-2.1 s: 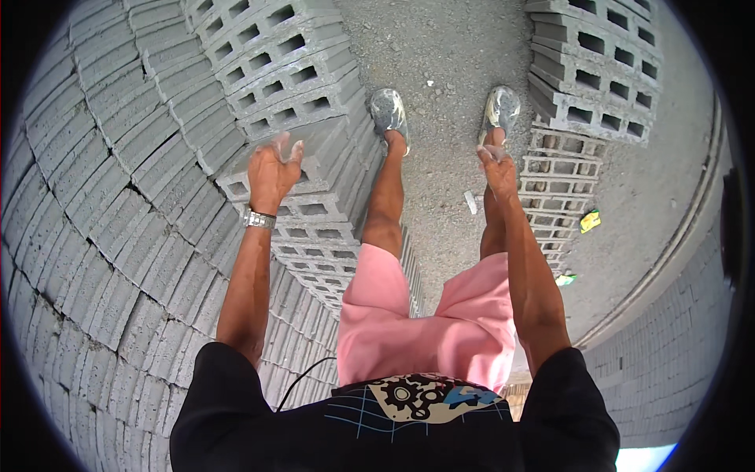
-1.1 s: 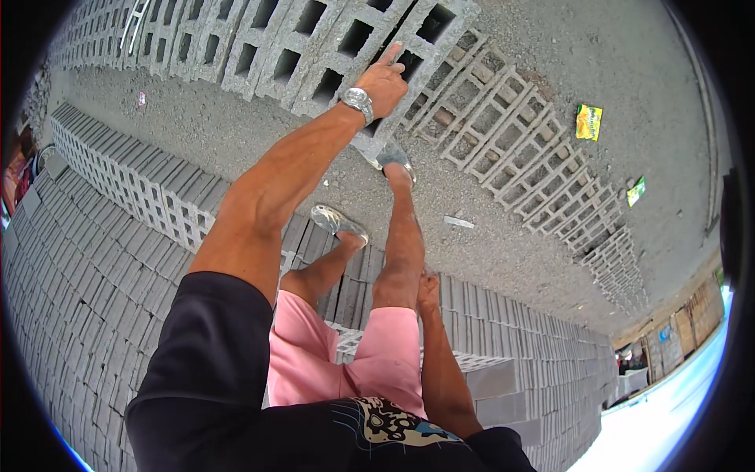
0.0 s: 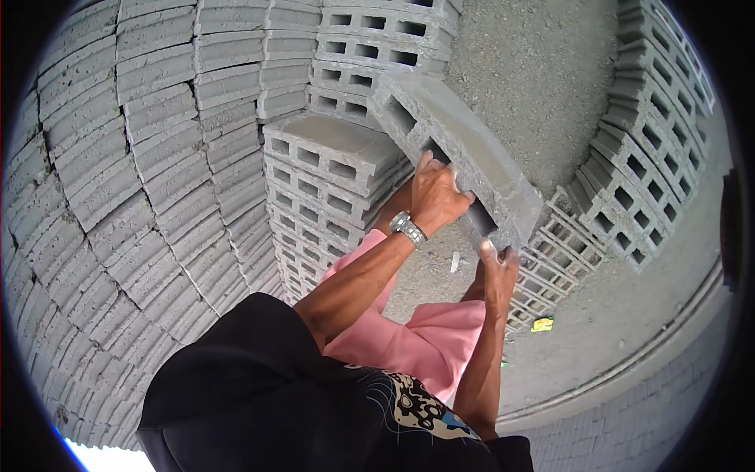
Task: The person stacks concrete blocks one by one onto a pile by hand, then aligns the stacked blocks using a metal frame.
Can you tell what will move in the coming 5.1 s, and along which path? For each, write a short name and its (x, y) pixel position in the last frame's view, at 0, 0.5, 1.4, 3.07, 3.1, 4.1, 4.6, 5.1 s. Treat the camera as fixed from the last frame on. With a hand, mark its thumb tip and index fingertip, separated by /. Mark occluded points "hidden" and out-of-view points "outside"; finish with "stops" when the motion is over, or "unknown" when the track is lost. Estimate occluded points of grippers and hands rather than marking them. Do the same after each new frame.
gray hollow concrete block: (454, 156) (328, 118) (317, 126) stops
gray hollow concrete block: (621, 240) (621, 240) (621, 240) (567, 266) (567, 257) (332, 83) (322, 93) (322, 93)
left hand: (470, 196)/(455, 183) (351, 137)/(335, 138) (408, 114)/(398, 98) (549, 285)/(547, 276) (548, 280)/(546, 271) (360, 101)/(342, 104) (327, 91)/(315, 87) (594, 197)/(608, 189)
right hand: (487, 246)/(510, 236) (371, 151)/(397, 141) (499, 212)/(505, 217) (477, 308)/(465, 300) (485, 315)/(473, 306) (379, 112)/(408, 106) (411, 137)/(438, 128) (554, 240)/(548, 241)

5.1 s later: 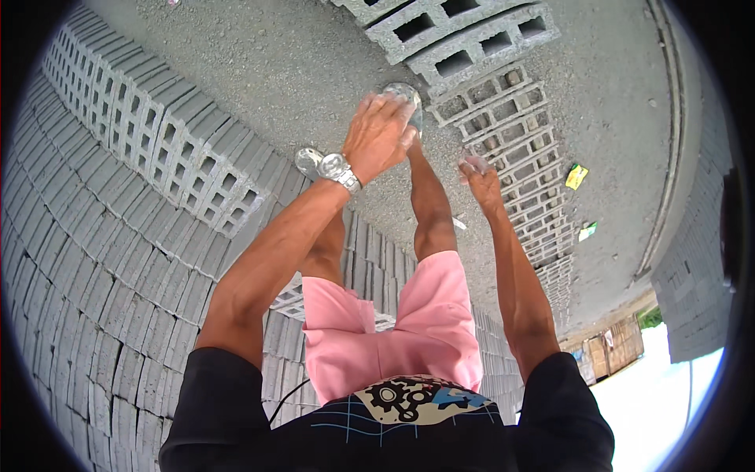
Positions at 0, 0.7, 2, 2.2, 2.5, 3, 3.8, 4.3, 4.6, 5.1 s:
gray hollow concrete block: (495, 44) (498, 42) (213, 224) (216, 238) (222, 238) (224, 234) hidden hidden hidden (222, 254)
gray hollow concrete block: (458, 6) (458, 6) (458, 6) (458, 6) (458, 6) (458, 6) (458, 6) (465, 8) (496, 50) (337, 122)
left hand: (406, 131)/(407, 104) (469, 54)/(468, 56) (237, 218)/(236, 226) (236, 234)/(236, 243) (245, 232)/(243, 241) (245, 238)/(245, 247) (433, 34)/(450, 20) (437, 20)/(435, 21) (473, 77)/(471, 68) (374, 154)/(362, 152)
right hand: (459, 164)/(464, 161) (418, 232)/(412, 227) (244, 221)/(261, 191) (247, 232)/(258, 205) (248, 231)/(252, 200) (246, 242)/(261, 203) (435, 166)/(433, 166) (434, 175)/(428, 175) (441, 192)/(435, 191) (482, 204)/(477, 198)

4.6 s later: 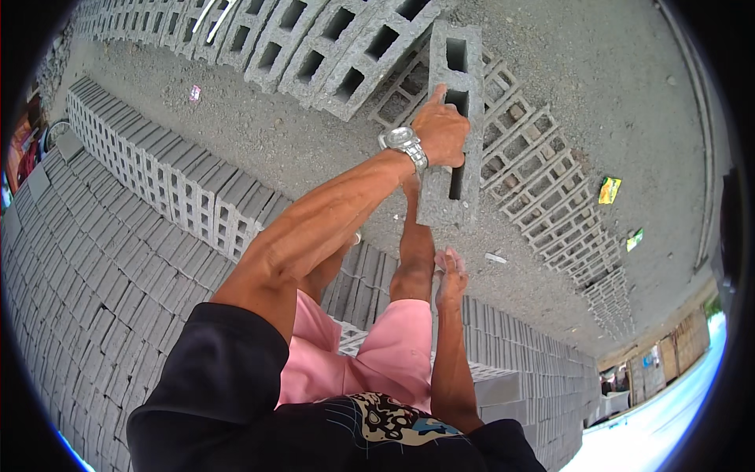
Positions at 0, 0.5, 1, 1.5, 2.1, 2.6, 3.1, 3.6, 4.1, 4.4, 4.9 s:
gray hollow concrete block: (454, 120) (332, 227) (239, 286) (257, 290) (255, 296) stops
gray hollow concrete block: (381, 42) (381, 42) (381, 42) (381, 42) (381, 42) (381, 42) (386, 44) (402, 72) (308, 204) (234, 250) (236, 279)
left hand: (442, 152)/(439, 143) (366, 245)/(360, 241) (262, 278)/(263, 283) (275, 279)/(277, 286) (249, 289)/(247, 288) (342, 110)/(344, 83) (367, 63)/(379, 53) (389, 104)/(390, 97) (336, 226)/(333, 218) (258, 244)/(257, 244) (253, 269)/(256, 277)
right hand: (446, 252)/(446, 248) (475, 265)/(478, 254) (263, 280)/(271, 254) (282, 278)/(286, 254) (312, 240)/(333, 219) (392, 197)/(405, 194) (410, 230)/(410, 231) (406, 247)/(408, 245) (446, 263)/(450, 254) (267, 251)/(295, 218) (256, 267)/(262, 243)

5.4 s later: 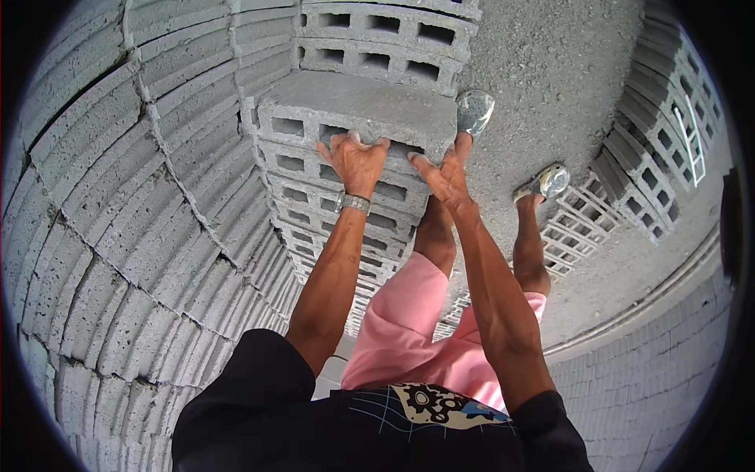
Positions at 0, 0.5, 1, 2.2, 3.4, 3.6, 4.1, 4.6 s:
gray hollow concrete block: (354, 118) (338, 132) stops
gray hollow concrete block: (646, 219) (646, 219) (646, 219) (605, 265) (354, 76) (351, 74) (371, 76) (343, 77)
left hand: (385, 135)/(365, 139) (367, 127)/(347, 113) (627, 212)/(635, 213) (589, 279)/(588, 266) (390, 95)/(364, 96) (386, 99)/(363, 103) (353, 95)/(332, 106) (351, 99)/(323, 100)
right hand: (412, 162)/(445, 142) (491, 194)/(502, 186) (563, 259)/(553, 252) (498, 282)/(491, 274) (425, 122)/(450, 112) (420, 115)/(445, 111) (416, 136)/(450, 107) (547, 168)/(544, 166)

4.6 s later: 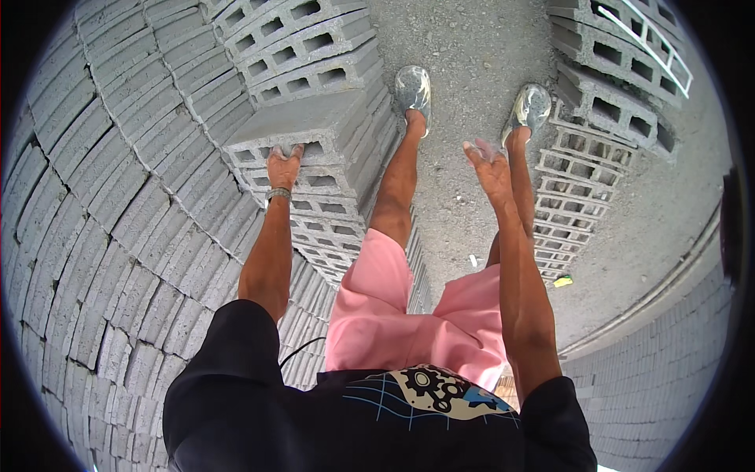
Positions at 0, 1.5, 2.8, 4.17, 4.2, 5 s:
gray hollow concrete block: (626, 120) (591, 143) (262, 111) stops
left hand: (300, 147)/(285, 153) (274, 186)/(261, 190) (267, 142)/(257, 146) (318, 195)/(301, 188) (337, 201)/(319, 195) (364, 294)/(367, 291)
right hand: (466, 148)/(479, 145) (608, 163)/(614, 166) (287, 102)/(282, 103) (581, 220)/(578, 215) (588, 233)/(585, 228) (591, 279)/(591, 267)

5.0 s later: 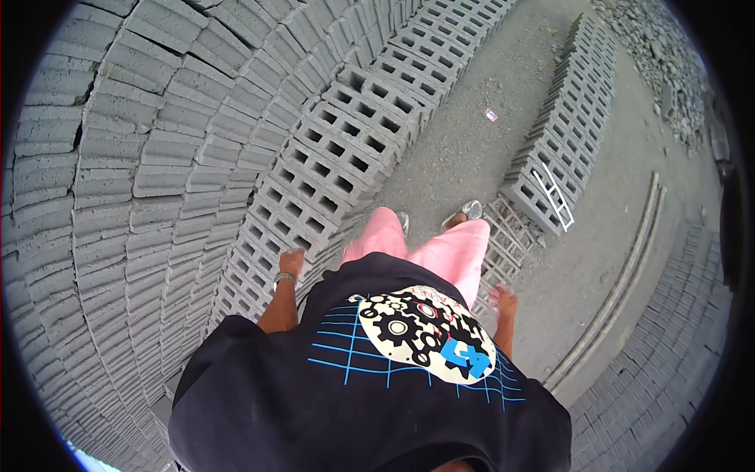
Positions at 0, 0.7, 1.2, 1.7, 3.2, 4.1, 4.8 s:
white ladder-shaped metal frame: (552, 196) (552, 196) (552, 196) (552, 196) (552, 196) (552, 196) (564, 218)
left hand: (306, 249)/(304, 252) (327, 212)/(326, 212) (360, 231)/(359, 236) (355, 233)/(353, 231) (417, 245)/(410, 244) (500, 251)/(493, 254) (557, 232)/(551, 232)
right hand: (499, 290)/(496, 288) (484, 309)/(482, 307) (533, 267)/(530, 265) (511, 259)/(508, 258) (489, 375)/(487, 371) (567, 291)/(566, 289) (556, 221)/(560, 213)

